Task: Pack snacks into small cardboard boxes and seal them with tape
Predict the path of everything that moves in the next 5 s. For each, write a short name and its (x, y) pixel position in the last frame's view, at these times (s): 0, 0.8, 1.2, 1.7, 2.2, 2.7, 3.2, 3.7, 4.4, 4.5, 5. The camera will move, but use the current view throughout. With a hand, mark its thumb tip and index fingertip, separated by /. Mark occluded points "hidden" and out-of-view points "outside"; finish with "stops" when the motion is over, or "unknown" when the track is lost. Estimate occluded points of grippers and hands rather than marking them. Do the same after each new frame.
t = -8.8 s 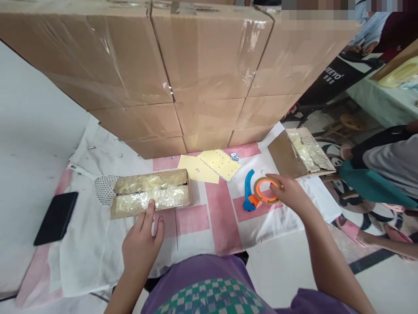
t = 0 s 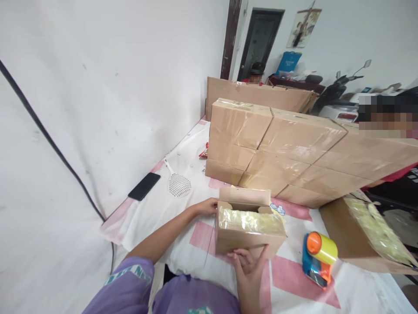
small taped cardboard box: (248, 225) (238, 227) (236, 241) (242, 238) (257, 243) (243, 237) (239, 232) (237, 233) (242, 232) (242, 232) (242, 219)
green and white snack carton: hidden hidden hidden hidden (223, 205) (218, 183) (247, 239) (253, 235) (242, 238) (242, 238) hidden
left hand: (224, 216)/(228, 211) (222, 235)/(226, 217) (217, 293)/(223, 268) (207, 222)/(209, 219) (219, 216)/(225, 203) (213, 192)/(215, 178) (237, 224)/(238, 229) (249, 247)/(254, 228) (230, 226)/(231, 217) (217, 231)/(223, 209) (216, 219)/(221, 196)
right hand: (238, 253)/(267, 245) (251, 256)/(255, 239) (251, 253)/(244, 243) (276, 249)/(286, 240) (298, 258)/(307, 255) (286, 253)/(292, 249) (279, 250)/(284, 244) (279, 250)/(283, 247) (293, 212)/(291, 214) (289, 212)/(286, 213) (259, 238)/(267, 217)

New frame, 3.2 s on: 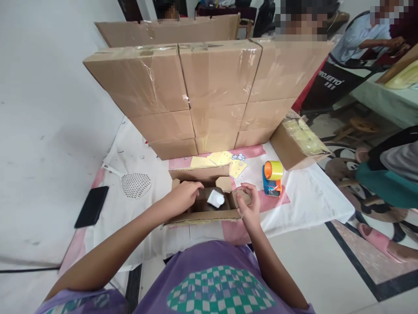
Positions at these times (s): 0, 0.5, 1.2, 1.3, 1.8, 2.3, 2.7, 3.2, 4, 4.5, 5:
orange and blue tape dispenser: (273, 177) (273, 177) (273, 177) (273, 177) (273, 177) (272, 178) (257, 191) (271, 193) (259, 193) (254, 192) (256, 196)
small taped cardboard box: (204, 197) (202, 199) (201, 198) (202, 197) (199, 187) (204, 191) (209, 196) (209, 196) (209, 196) (207, 192) (203, 192)
green and white snack carton: (213, 199) (219, 191) (203, 203) (203, 203) hidden hidden hidden hidden hidden hidden hidden
strip of clear tape: hidden hidden hidden hidden hidden hidden hidden (249, 225) (196, 192) hidden hidden
left hand: (199, 192)/(204, 194) (219, 203)/(219, 185) (186, 200)/(188, 190) (174, 213)/(176, 188) (176, 200)/(169, 177) (186, 201)/(195, 189) (242, 209)/(239, 202) (254, 225)/(252, 236) (203, 187)/(195, 172) (204, 188)/(189, 171) (196, 194)/(186, 181)
right hand: (238, 193)/(241, 186) (238, 194)/(241, 189) (246, 155)/(245, 157) (241, 157)/(240, 159) (222, 193)/(224, 171) (270, 174)/(272, 173) (267, 191)/(259, 186) (296, 191)/(276, 194) unknown

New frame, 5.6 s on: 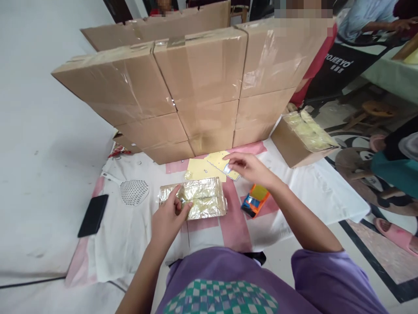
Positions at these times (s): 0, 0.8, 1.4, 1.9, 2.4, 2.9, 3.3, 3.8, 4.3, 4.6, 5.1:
small taped cardboard box: (195, 199) (193, 199) (189, 198) (188, 199) (181, 200) (277, 175) (327, 183) (304, 144) stops
small taped cardboard box: (127, 143) (127, 143) (127, 143) (127, 143) (127, 143) (127, 143) (127, 143) (127, 143) (127, 143) (134, 161) (152, 204)
red snack bag: (119, 151) (119, 151) (119, 151) (119, 151) (119, 151) (119, 151) (119, 151) (119, 151) (110, 149) (104, 149) (104, 149)
small cartoon sticker: (227, 169) (235, 182) (220, 184) hidden hidden hidden hidden hidden hidden hidden hidden
left hand: (189, 201)/(181, 187) (188, 202)/(181, 190) (187, 202)/(183, 193) (185, 203)/(182, 193) (158, 214)/(151, 207) unknown
right hand: (229, 164)/(222, 161) (235, 183)/(234, 184) (223, 193)/(221, 188) (224, 206)/(216, 198) (219, 206)/(211, 194) (316, 235)/(303, 221) (338, 221)/(340, 210) (325, 173)/(324, 171) (196, 228)/(202, 235) (195, 224)/(201, 232) (140, 202)/(139, 204)

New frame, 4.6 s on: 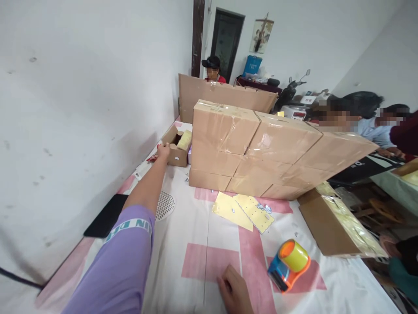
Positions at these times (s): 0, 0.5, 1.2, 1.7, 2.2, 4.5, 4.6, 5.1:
small taped cardboard box: (179, 177) (186, 230) (210, 262) (227, 268) (224, 263) (220, 230) (213, 235) (220, 227)
red snack bag: (153, 158) (153, 158) (153, 158) (153, 158) (153, 158) hidden (196, 211) (220, 229)
right hand: (223, 275)/(226, 289) (199, 227)/(194, 229) (226, 293)/(235, 279) outside (249, 301)/(247, 289) (245, 257)/(251, 237) (246, 258)/(255, 238) (254, 255)/(255, 237)

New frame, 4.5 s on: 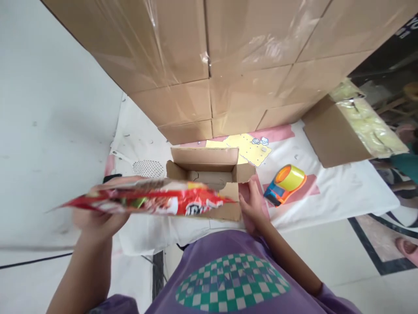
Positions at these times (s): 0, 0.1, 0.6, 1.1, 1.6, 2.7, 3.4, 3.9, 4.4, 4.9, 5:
orange and blue tape dispenser: (285, 184) (285, 184) (285, 184) (285, 184) (285, 184) (280, 203) (283, 202) (285, 201) (282, 220) stops
small taped cardboard box: (209, 179) (202, 186) (203, 178) stops
red snack bag: hidden (166, 173) (205, 180) (205, 180) hidden hidden hidden hidden hidden hidden hidden
strip of clear tape: hidden hidden hidden hidden hidden (269, 238) (192, 221) (201, 222) (225, 232) (228, 219) (233, 214)
right hand: (239, 192)/(244, 175) (241, 193)/(247, 175) (247, 190)/(246, 175) (232, 178)/(233, 157) (245, 183)/(234, 179) (303, 197)/(283, 201) unknown

